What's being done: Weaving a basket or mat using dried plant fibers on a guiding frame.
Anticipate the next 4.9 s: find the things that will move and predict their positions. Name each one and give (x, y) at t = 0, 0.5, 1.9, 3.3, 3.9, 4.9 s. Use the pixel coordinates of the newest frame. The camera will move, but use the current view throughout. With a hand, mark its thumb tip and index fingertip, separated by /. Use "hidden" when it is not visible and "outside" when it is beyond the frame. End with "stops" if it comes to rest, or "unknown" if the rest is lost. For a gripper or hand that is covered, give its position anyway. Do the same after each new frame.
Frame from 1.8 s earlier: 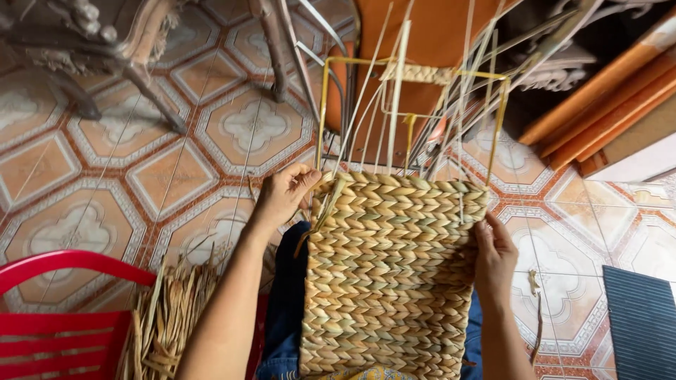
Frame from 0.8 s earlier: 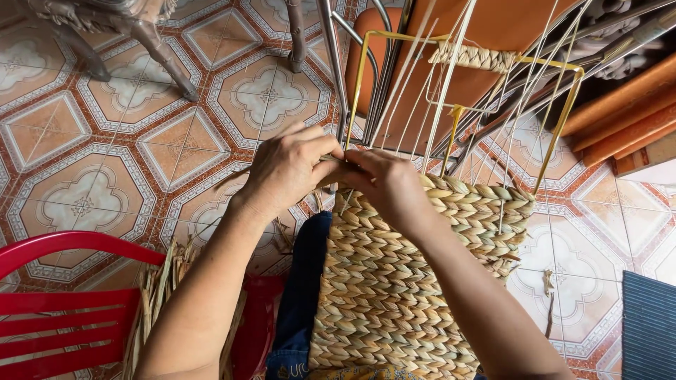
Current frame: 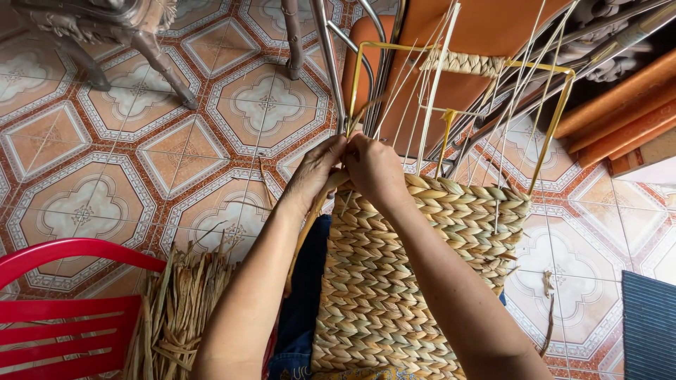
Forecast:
woven fiber panel on yellow wire frame: (420, 241) (421, 235) (426, 238) (437, 236) (433, 235) (433, 229)
thick dried fiber strand: (312, 222) (312, 206) hidden (358, 238) (395, 243) (396, 246)
left hand: (340, 140)/(353, 142) (282, 149)/(285, 144) (339, 161)/(342, 159) (360, 160)/(361, 159) (355, 148)/(352, 144) (373, 151)/(375, 151)
right hand: (349, 148)/(353, 153) (336, 139)/(333, 129) (330, 142)/(326, 135) (373, 234)/(357, 219) (371, 160)/(376, 154) (414, 158)/(416, 157)

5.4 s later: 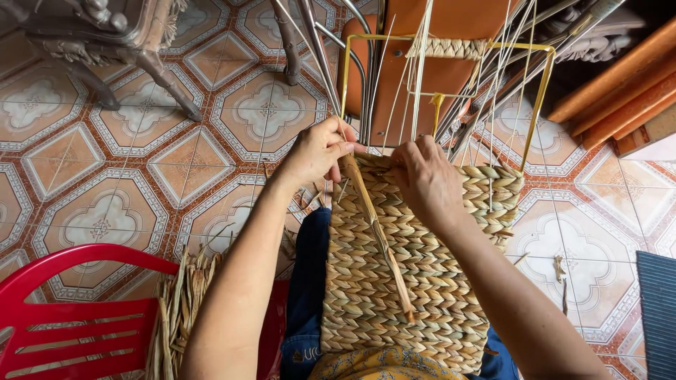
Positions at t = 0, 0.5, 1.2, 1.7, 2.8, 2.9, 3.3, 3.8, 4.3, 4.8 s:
woven fiber panel on yellow wire frame: (421, 220) (422, 220) (422, 217) (422, 219) (421, 226) (422, 228) (415, 229) (421, 224) (449, 217) (421, 210)
thick dried fiber strand: (378, 234) (419, 149) (435, 126) (411, 148) (432, 210) stops
left hand: (351, 144)/(350, 142) (365, 152)/(364, 149) (361, 143)/(360, 142) (367, 153)/(373, 149) (378, 155)/(377, 156) (376, 154)/(376, 154) (378, 153)/(383, 153) (322, 136)/(326, 126) (340, 161)/(359, 167) (331, 174)/(345, 179)
right hand: (387, 169)/(394, 161) (386, 143)/(383, 141) (381, 136)/(377, 125) (396, 149)/(396, 134) (405, 156)/(396, 148) (400, 153)/(396, 145) (394, 157)/(397, 149) (431, 166)/(442, 156) (562, 213)/(569, 193) (504, 203)/(510, 187)

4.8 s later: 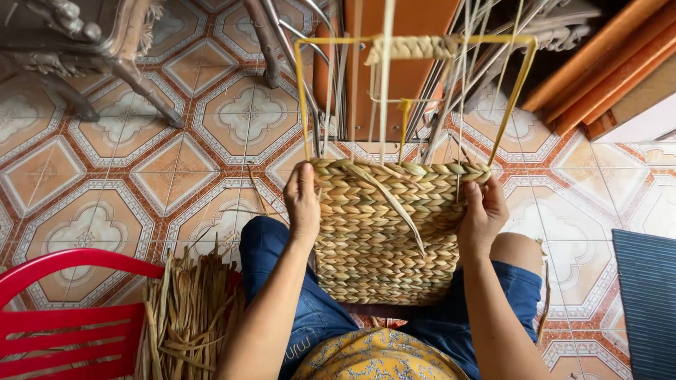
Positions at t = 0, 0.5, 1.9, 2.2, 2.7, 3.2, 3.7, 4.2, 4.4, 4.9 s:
woven fiber panel on yellow wire frame: (395, 195) (392, 191) (385, 192) (384, 191) (393, 188) (392, 187) (392, 184) stops
orange padded chair with chrome frame: (391, 44) (391, 44) (398, 38) (385, 46) (379, 64) stops
thick dried fiber strand: (395, 203) (395, 203) (395, 203) (395, 203) (395, 203) (395, 203) (379, 170) (374, 161) stops
long dried fiber strand: hidden hidden hidden hidden hidden hidden hidden hidden (192, 299) (229, 250)
left hand: (307, 166)/(322, 170) (309, 156)/(323, 163) (316, 71)/(314, 77) (309, 82)/(307, 87) (273, 116)/(261, 104) (358, 145)/(355, 139) (349, 149)/(349, 137) (208, 297)/(196, 301) (202, 300)/(197, 302) (225, 256)/(224, 246)
right hand: (472, 183)/(477, 168) (468, 177)/(475, 163) (467, 176)/(463, 166) (468, 177)/(466, 165) (475, 176)/(472, 164) (414, 170)/(421, 165) (382, 177)/(383, 159) (379, 174)/(376, 155) stops

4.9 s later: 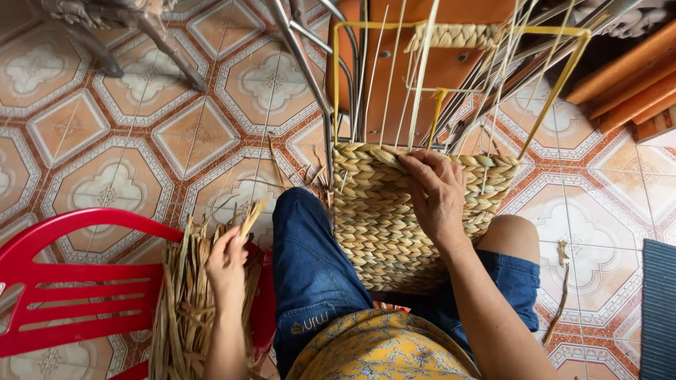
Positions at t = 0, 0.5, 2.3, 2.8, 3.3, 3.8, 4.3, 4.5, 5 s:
thick dried fiber strand: (401, 164) hidden (420, 190) (420, 190) (405, 205) (412, 163) (412, 135) (447, 133) (434, 155)
long dried fiber strand: (241, 234) (360, 200) hidden (495, 204) (485, 202) (507, 217) (482, 218) (484, 214) (494, 217)
left hand: (236, 240)/(236, 229) (348, 211)/(354, 205) (419, 249)/(418, 240) (379, 149)/(376, 144) (373, 164)/(373, 162) (391, 154)/(393, 150) (386, 145)/(389, 145) (392, 145)/(394, 148) (387, 142)/(386, 134)
right hand: (409, 175)/(404, 157) (396, 182)/(393, 165) unknown

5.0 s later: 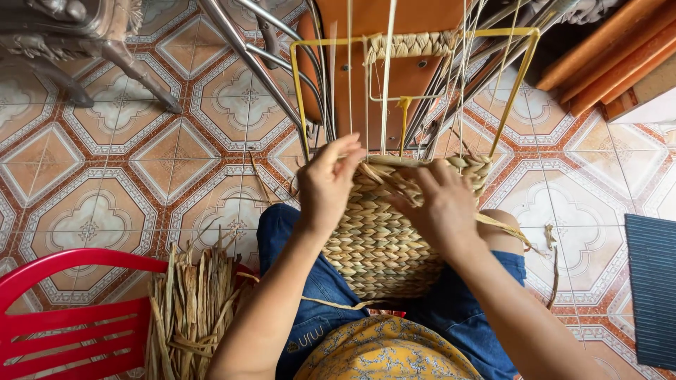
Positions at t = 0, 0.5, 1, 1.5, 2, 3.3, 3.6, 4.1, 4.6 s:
thick dried fiber strand: (401, 161) (404, 170) (408, 186) (408, 186) (408, 186) hidden (424, 126) (454, 161) (472, 160)
long dried fiber strand: (470, 214) (488, 153) (444, 132) (456, 156) (442, 164) hidden hidden (432, 179) hidden
left hand: (358, 150)/(356, 142) (386, 150)/(381, 156) (373, 157)/(373, 155) (389, 162)/(397, 155) (370, 155)/(367, 147) (387, 143)/(380, 147) (386, 148)/(386, 145) (378, 149)/(375, 135) (398, 152)/(407, 149)
right hand: (396, 192)/(412, 172) (408, 144)/(413, 141) (400, 132)/(396, 130) (419, 172)/(430, 144) (434, 187)/(427, 159) (409, 141)/(402, 117) (414, 137)/(412, 133) (451, 173)/(456, 164) (476, 164)/(477, 156)

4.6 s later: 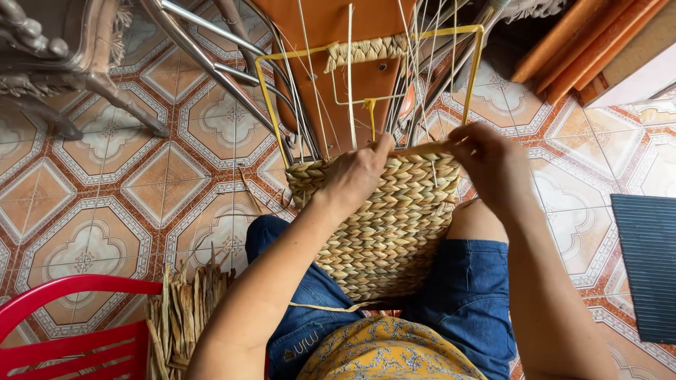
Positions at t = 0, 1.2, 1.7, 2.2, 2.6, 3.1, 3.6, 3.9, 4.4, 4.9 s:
thick dried fiber strand: (423, 150) (396, 179) (397, 184) (393, 182) (401, 174) (399, 175) (397, 182) (398, 187) (402, 179) (408, 173)
long dried fiber strand: hidden (420, 138) (422, 122) (429, 116) (428, 114) (422, 119) (416, 119) (496, 119) (421, 154) (436, 159)
left hand: (375, 152)/(384, 148) (379, 152)/(378, 150) (377, 154)/(375, 151) (378, 144)/(375, 147) (381, 143)/(378, 148) (374, 152)/(373, 153) (378, 149)/(374, 147) (378, 145)/(375, 158) (395, 153)/(398, 149) (388, 144)/(393, 142)
right hand: (447, 154)/(447, 147) (422, 154)/(417, 163) (393, 148)/(393, 140) (437, 145)/(431, 143) (420, 155)/(414, 146) (417, 144)/(402, 152) (382, 170)/(383, 169) (600, 132)/(648, 73) (411, 161)/(418, 145) (444, 168)/(446, 143)

